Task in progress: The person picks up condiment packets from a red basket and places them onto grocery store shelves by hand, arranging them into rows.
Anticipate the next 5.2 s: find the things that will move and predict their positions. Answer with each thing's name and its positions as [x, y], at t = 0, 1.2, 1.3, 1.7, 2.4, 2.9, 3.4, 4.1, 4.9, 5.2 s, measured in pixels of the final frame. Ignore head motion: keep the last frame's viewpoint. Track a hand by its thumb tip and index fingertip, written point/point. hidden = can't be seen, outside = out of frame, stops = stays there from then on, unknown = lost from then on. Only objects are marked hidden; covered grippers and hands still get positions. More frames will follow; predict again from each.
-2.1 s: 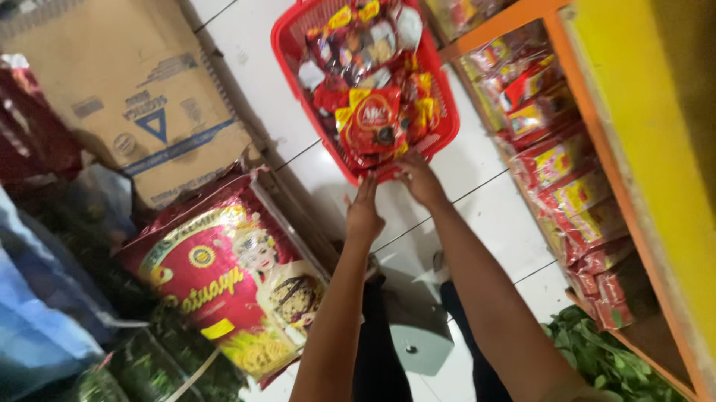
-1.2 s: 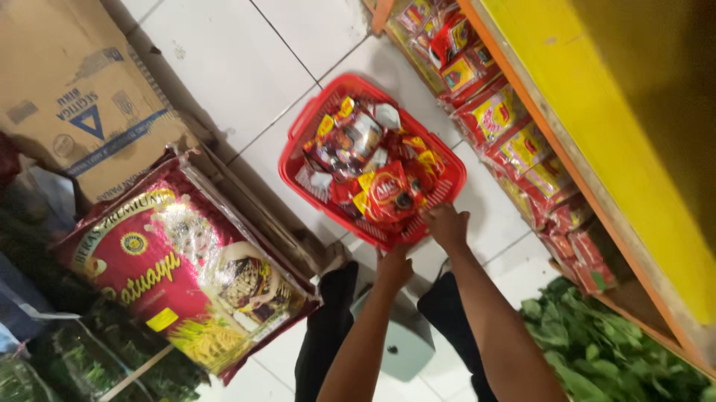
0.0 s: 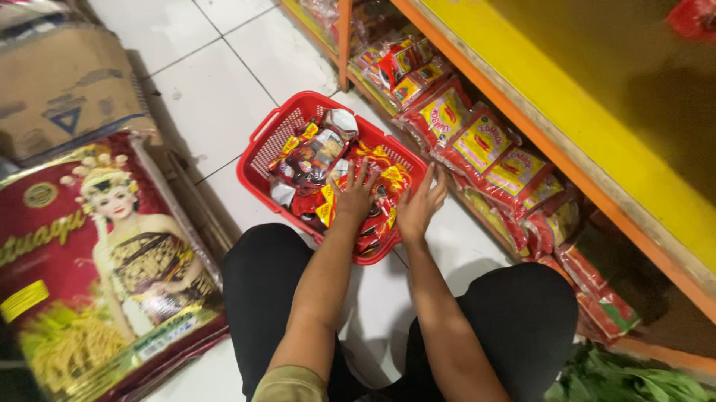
red plastic basket: [333, 176] [355, 180] stops
red ABC soy sauce pouch: [360, 212] [379, 199] [378, 192] [380, 182] [385, 90] [392, 64] [386, 71] [391, 115] [390, 180] [390, 180]
dark red Sedaap soy sauce pouch: hidden hidden hidden hidden hidden hidden hidden hidden [320, 137] [316, 48]
left hand: [377, 197]/[378, 171] [354, 198]/[346, 179] [358, 194]/[350, 177] [369, 158]/[367, 158] [363, 89]/[348, 66] [370, 27]/[375, 26] [367, 16]/[372, 16] [364, 83]/[362, 84] [274, 65]/[280, 63] [307, 58]/[312, 52]
right hand: [407, 190]/[433, 166] [389, 205]/[398, 181] [382, 212]/[382, 185] [382, 176]/[394, 154] [401, 78]/[394, 80] [418, 30]/[404, 36] [412, 24]/[397, 30] [404, 96]/[399, 109] [341, 123]/[335, 115] [359, 15]/[355, 24]

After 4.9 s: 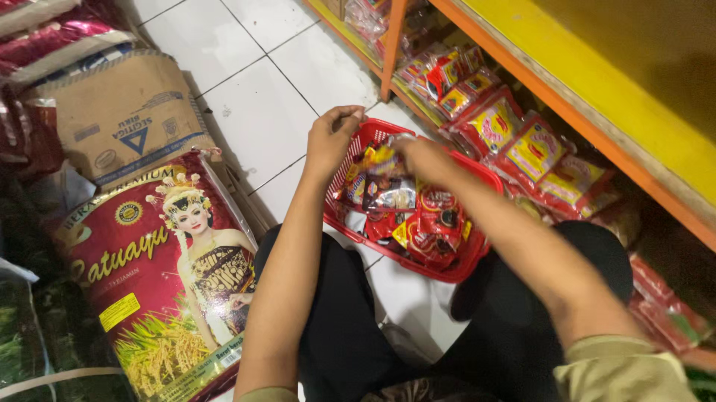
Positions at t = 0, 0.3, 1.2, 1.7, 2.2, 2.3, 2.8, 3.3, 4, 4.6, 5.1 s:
dark red Sedaap soy sauce pouch: [386, 173] [408, 105] outside outside outside outside outside stops
dark red Sedaap soy sauce pouch: hidden hidden hidden hidden hidden hidden hidden hidden [387, 190] [470, 108] [446, 103]
left hand: [357, 114]/[359, 110] [397, 112]/[396, 104] outside outside outside outside outside [424, 121]/[431, 82] [393, 182]/[401, 169] [438, 144]/[448, 134] [444, 74]/[443, 74]
right hand: [404, 159]/[398, 151] [451, 76]/[443, 81] outside outside outside outside outside [464, 138]/[464, 106] [459, 178]/[460, 140] [511, 94]/[468, 104] [478, 85]/[462, 84]

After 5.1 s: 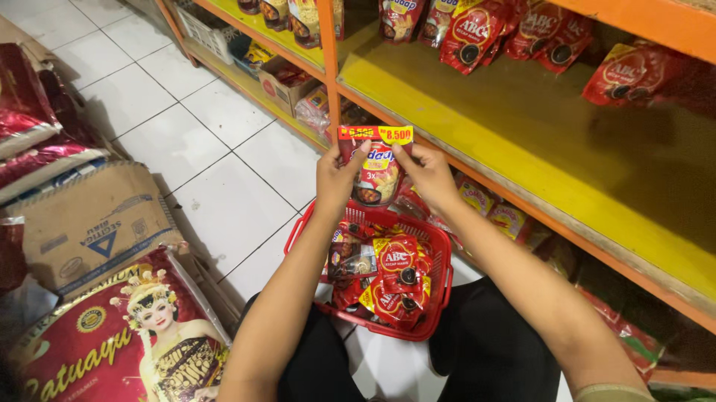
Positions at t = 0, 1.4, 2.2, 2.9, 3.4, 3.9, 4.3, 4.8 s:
dark red Sedaap soy sauce pouch: [375, 165] [398, 25] outside hidden hidden hidden hidden outside
dark red Sedaap soy sauce pouch: hidden hidden hidden [352, 244] [347, 249] [353, 241] [373, 191] [394, 140]
left hand: [366, 145]/[368, 144] [376, 91]/[377, 71] [377, 93]/[377, 77] [348, 177]/[353, 145] [331, 233]/[335, 221] [357, 231]/[355, 239] [380, 173]/[385, 172] [363, 139]/[365, 147]
right hand: [396, 148]/[386, 150] [386, 58]/[410, 45] [382, 33]/[403, 23] [392, 212]/[383, 192] [391, 246]/[381, 226] [394, 234]/[382, 208] [392, 189]/[382, 176] [411, 146]/[401, 164]

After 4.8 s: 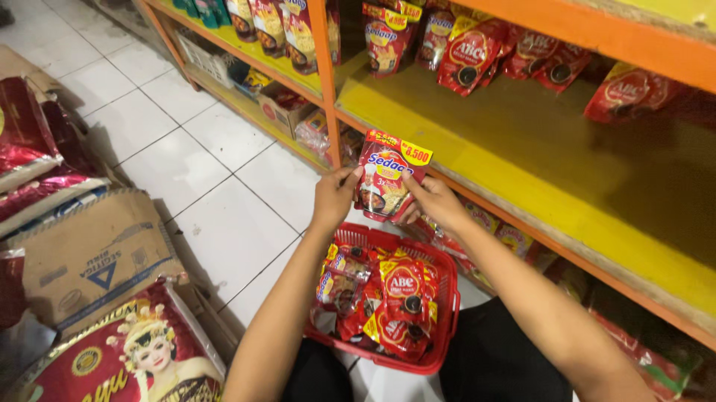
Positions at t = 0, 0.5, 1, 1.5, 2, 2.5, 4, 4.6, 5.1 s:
dark red Sedaap soy sauce pouch: [388, 175] [394, 77] [362, 37] [357, 36] [348, 33] hidden [360, 50] stops
dark red Sedaap soy sauce pouch: hidden hidden hidden hidden hidden [340, 271] [352, 264] [374, 209] [370, 136]
left hand: [360, 171]/[361, 177] [349, 118]/[345, 108] [349, 132]/[335, 116] [354, 136]/[341, 121] [358, 140]/[341, 105] [363, 184]/[359, 174] [350, 259]/[344, 230] [367, 177]/[371, 172] [340, 139]/[329, 109]
right hand: [407, 176]/[398, 194] [416, 85]/[412, 99] [365, 74]/[382, 59] [361, 66]/[373, 61] [358, 71]/[375, 57] [376, 204]/[369, 191] [387, 229]/[382, 224] [390, 213]/[395, 226] [395, 142]/[387, 156]

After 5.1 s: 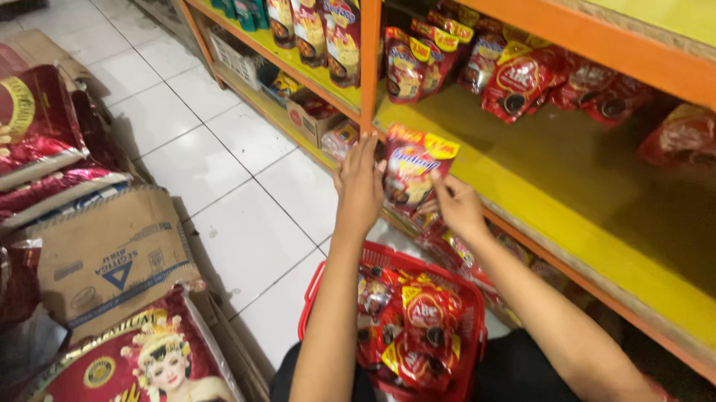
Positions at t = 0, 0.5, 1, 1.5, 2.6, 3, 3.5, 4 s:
dark red Sedaap soy sauce pouch: [414, 168] [392, 72] [384, 74] stops
dark red Sedaap soy sauce pouch: [376, 293] [376, 293] [376, 293] [376, 296] [416, 289] [410, 271] [355, 259] [289, 242]
left hand: [382, 167]/[374, 136] [377, 162]/[365, 133] [382, 179]/[376, 154] [380, 275]/[374, 256] [414, 269]/[410, 264] [398, 260]/[387, 240] [332, 246]/[341, 258] [261, 229]/[275, 231]
right hand: [434, 174]/[423, 185] [403, 88]/[398, 100] [394, 158]/[396, 145] [424, 292]/[418, 269] [440, 279]/[426, 240] [422, 248]/[415, 253] [426, 226]/[400, 236] [319, 332]/[327, 331]

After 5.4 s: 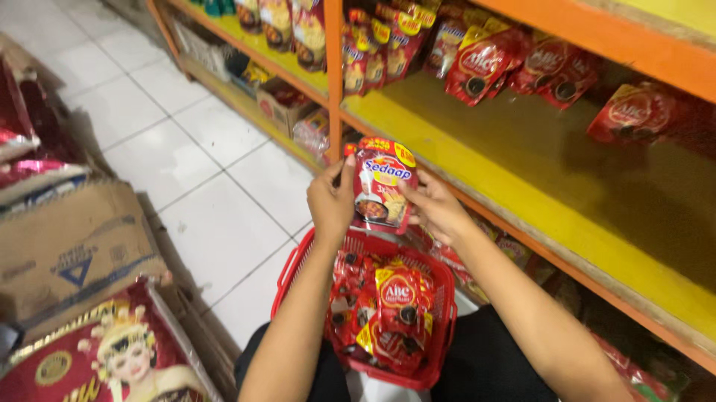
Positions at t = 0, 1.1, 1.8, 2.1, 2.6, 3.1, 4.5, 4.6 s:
red ABC soy sauce pouch: [401, 298] [401, 298] [401, 298] [401, 298] [401, 298] [401, 298] [387, 280] [384, 268]
dark red Sedaap soy sauce pouch: hidden [378, 147] [374, 150] [384, 151] [417, 70] [423, 66] hidden hidden
dark red Sedaap soy sauce pouch: [383, 184] [419, 51] [398, 10] [398, 10] [398, 10] [398, 10] hidden hidden
left hand: [350, 158]/[352, 164] [363, 132]/[366, 142] [352, 125]/[361, 135] [358, 126]/[362, 125] [365, 129]/[351, 120] [357, 134]/[350, 126] [389, 283]/[362, 251] [388, 274]/[363, 244]
right hand: [401, 183]/[395, 175] [413, 99]/[448, 81] [402, 139]/[403, 123] [405, 143]/[398, 158] [410, 89]/[429, 78] [410, 89]/[437, 80] [406, 275]/[408, 277] [408, 269]/[406, 273]

